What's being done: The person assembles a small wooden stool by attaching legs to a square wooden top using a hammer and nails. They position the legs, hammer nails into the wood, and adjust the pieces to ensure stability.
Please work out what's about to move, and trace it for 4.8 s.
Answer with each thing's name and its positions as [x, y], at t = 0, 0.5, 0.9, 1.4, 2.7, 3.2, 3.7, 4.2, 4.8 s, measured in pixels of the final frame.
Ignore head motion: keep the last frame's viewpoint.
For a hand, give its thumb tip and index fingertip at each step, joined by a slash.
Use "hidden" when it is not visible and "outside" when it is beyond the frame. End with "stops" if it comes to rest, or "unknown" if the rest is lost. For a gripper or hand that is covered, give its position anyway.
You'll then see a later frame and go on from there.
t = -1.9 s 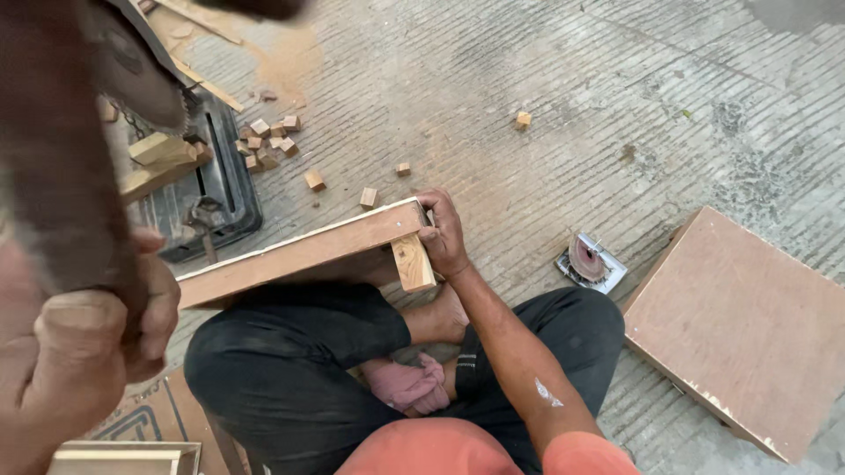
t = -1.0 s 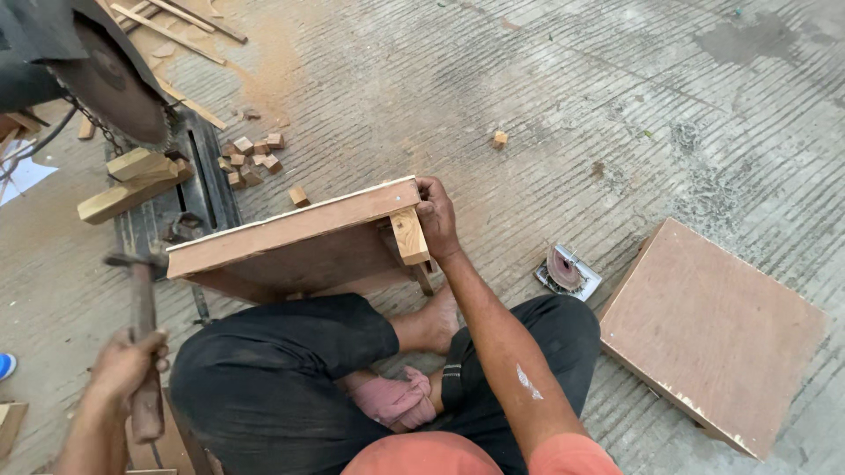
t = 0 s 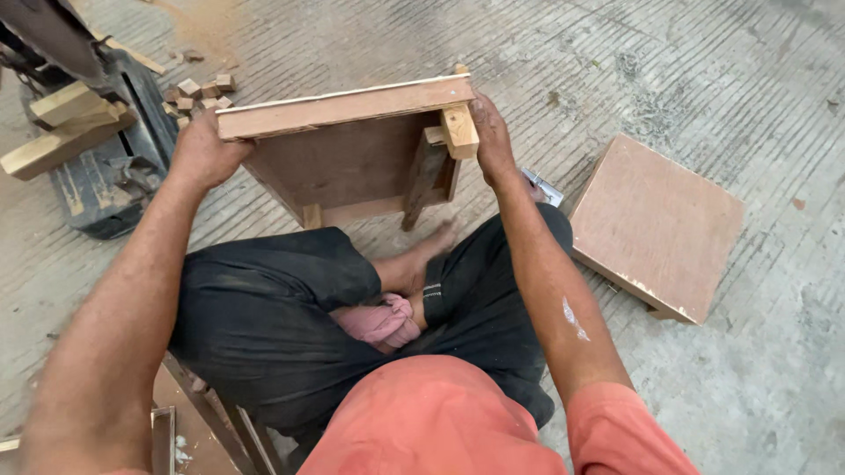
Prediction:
wooden stool with printed square top: [354, 152] [382, 153] [400, 144] [396, 138] [401, 142] [406, 126] [408, 120] [390, 167] [341, 194]
long wooden stick: [422, 178] [422, 178] [422, 178] [411, 133] [416, 130] [412, 127] [475, 198] hidden hidden
left hand: [261, 141]/[249, 113] [301, 165]/[284, 144] [335, 160]/[311, 142] [344, 151]/[318, 135] [355, 182]/[324, 157] [335, 145]/[313, 125] [330, 164]/[300, 133] [384, 178]/[374, 158] outside
right hand: [477, 100]/[462, 89] [493, 102]/[480, 87] [485, 132]/[492, 116] [414, 209]/[427, 191] [445, 162]/[461, 136] [458, 196]/[464, 176] [538, 189]/[521, 176] [446, 166]/[421, 159] [248, 293]/[245, 293]

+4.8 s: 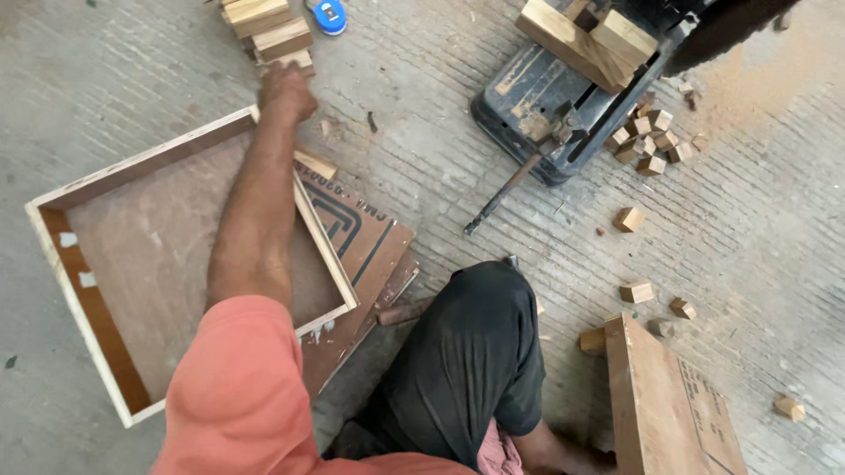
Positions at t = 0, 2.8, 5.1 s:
wooden stool with printed square top: [667, 409] [676, 455] hidden
short wooden leg block: [291, 63] [557, 255] [681, 406]
left hand: [318, 95]/[301, 65] [534, 267]/[546, 247] [642, 356]/[638, 345]
right hand: [503, 311]/[488, 284] outside unknown

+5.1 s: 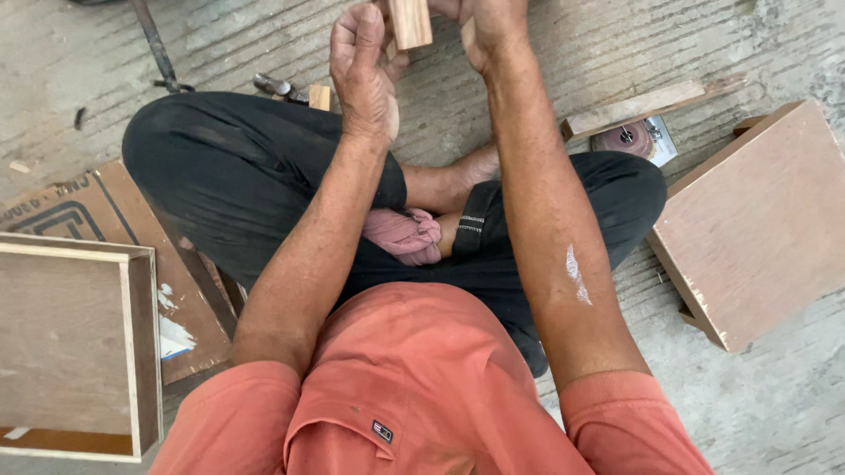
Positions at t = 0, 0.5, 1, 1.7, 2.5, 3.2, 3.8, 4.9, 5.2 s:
wooden stool with printed square top: hidden outside outside outside [538, 31] [533, 56] outside outside outside
short wooden leg block: [411, 21] [434, 21] [436, 30] [438, 52] [458, 140] [461, 188] hidden hidden hidden
left hand: [367, 20]/[376, 14] [378, 9]/[382, 5] outside outside [408, 52]/[419, 62] [446, 134]/[423, 99] [462, 98]/[396, 49] [447, 94]/[411, 41] [437, 97]/[405, 57]

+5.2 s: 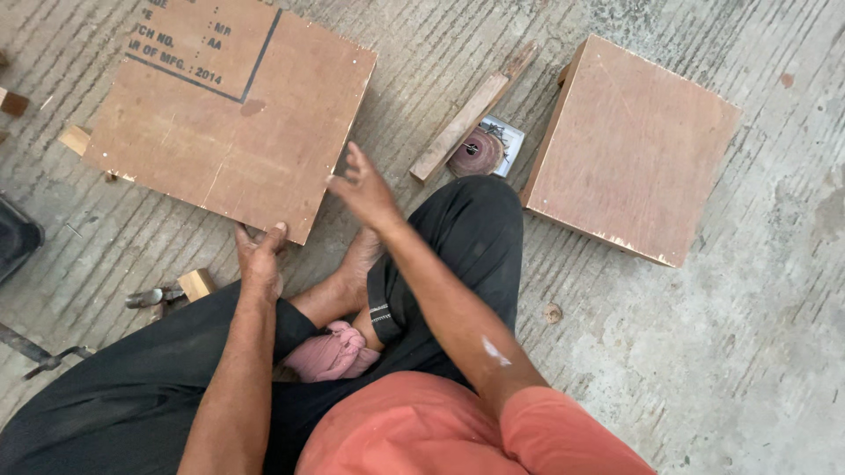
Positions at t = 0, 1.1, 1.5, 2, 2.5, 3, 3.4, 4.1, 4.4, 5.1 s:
left hand: [284, 220]/[242, 200] [283, 222]/[254, 205] [280, 211]/[255, 197] [279, 207]/[257, 196] [286, 208]/[264, 196] [286, 208]/[263, 192] [290, 206]/[269, 194] [287, 205]/[266, 190] [289, 207]/[269, 194] [107, 356]/[61, 355]
right hand: [332, 175]/[351, 141] [493, 132]/[492, 128] [487, 119]/[487, 113] [498, 110]/[494, 105] [510, 98]/[504, 87] [333, 190]/[313, 180] [313, 201]/[296, 185] [300, 200]/[296, 192] [303, 201]/[300, 192] [317, 189]/[311, 181]

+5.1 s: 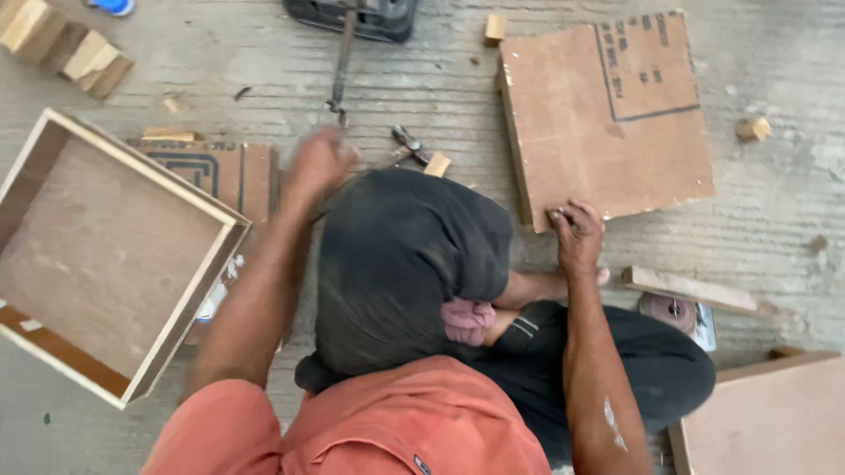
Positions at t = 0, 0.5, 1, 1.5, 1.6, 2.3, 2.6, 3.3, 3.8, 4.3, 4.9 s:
hammer with wooden handle: [403, 152] [383, 155] [348, 70] [488, 248] [487, 250] [514, 246] [488, 244] [477, 245] [481, 249] [491, 255] [487, 254]
wooden stool with printed square top: [603, 121] [603, 121] [603, 121] [603, 121] [603, 121] [603, 121] [603, 121] [597, 127] [593, 132] stops
left hand: [363, 153]/[344, 121] [376, 194]/[374, 179] [355, 108]/[349, 73] [478, 260]/[474, 263] [475, 263]/[472, 260] [486, 272]/[487, 251] [476, 260]/[473, 248] [469, 256]/[463, 253] [471, 262]/[466, 261] [474, 271]/[474, 263] [475, 259]/[472, 257]
right hand: [555, 215]/[559, 207] [554, 214]/[560, 208] [542, 210]/[547, 204] [536, 208]/[542, 202] [536, 209]/[542, 201] [532, 212]/[538, 203] [533, 213]/[539, 206] [570, 204]/[580, 205] [560, 204]/[568, 206] stops

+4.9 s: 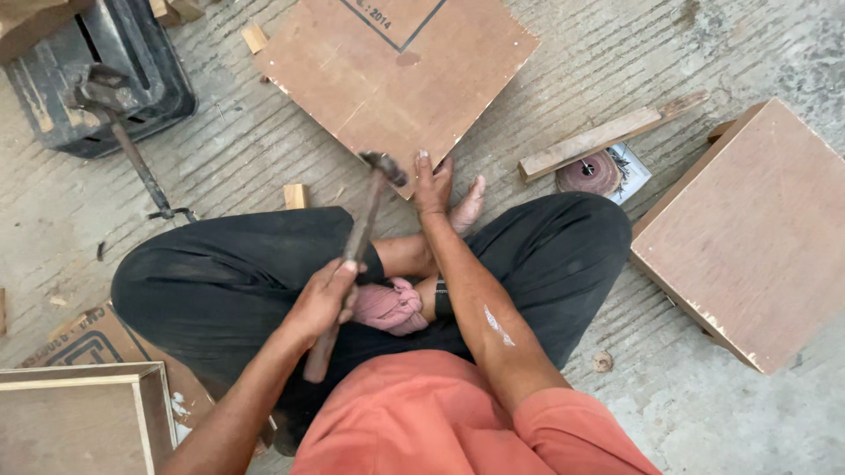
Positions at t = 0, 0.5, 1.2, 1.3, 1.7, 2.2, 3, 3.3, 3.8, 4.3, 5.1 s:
hammer with wooden handle: [353, 251] [362, 225] [357, 231] [321, 217] [356, 227] [328, 228] [315, 197] [338, 193] [345, 191] [351, 190] [376, 185]
wooden stool with printed square top: [396, 66] [393, 67] [389, 64] [391, 63] [390, 69] [390, 66] [391, 52] [403, 30] outside outside [454, 63]
short wooden leg block: hidden hidden hidden hidden hidden hidden hidden [452, 129] outside hidden hidden
left hand: [350, 260]/[357, 256] [354, 270]/[352, 248] [349, 275]/[355, 261] [329, 302]/[340, 272] [348, 283]/[349, 258] [339, 282]/[338, 262] [346, 204]/[314, 182] [375, 208]/[341, 184] [387, 208]/[353, 182] [398, 212]/[366, 190] [354, 97]/[365, 103]
right hand: [420, 140]/[433, 140] [420, 136]/[431, 135] [416, 135]/[425, 138] [415, 139]/[425, 140] [418, 134]/[432, 133] [417, 144]/[427, 144] [434, 114]/[432, 110] [480, 38]/[455, 36] outside unknown

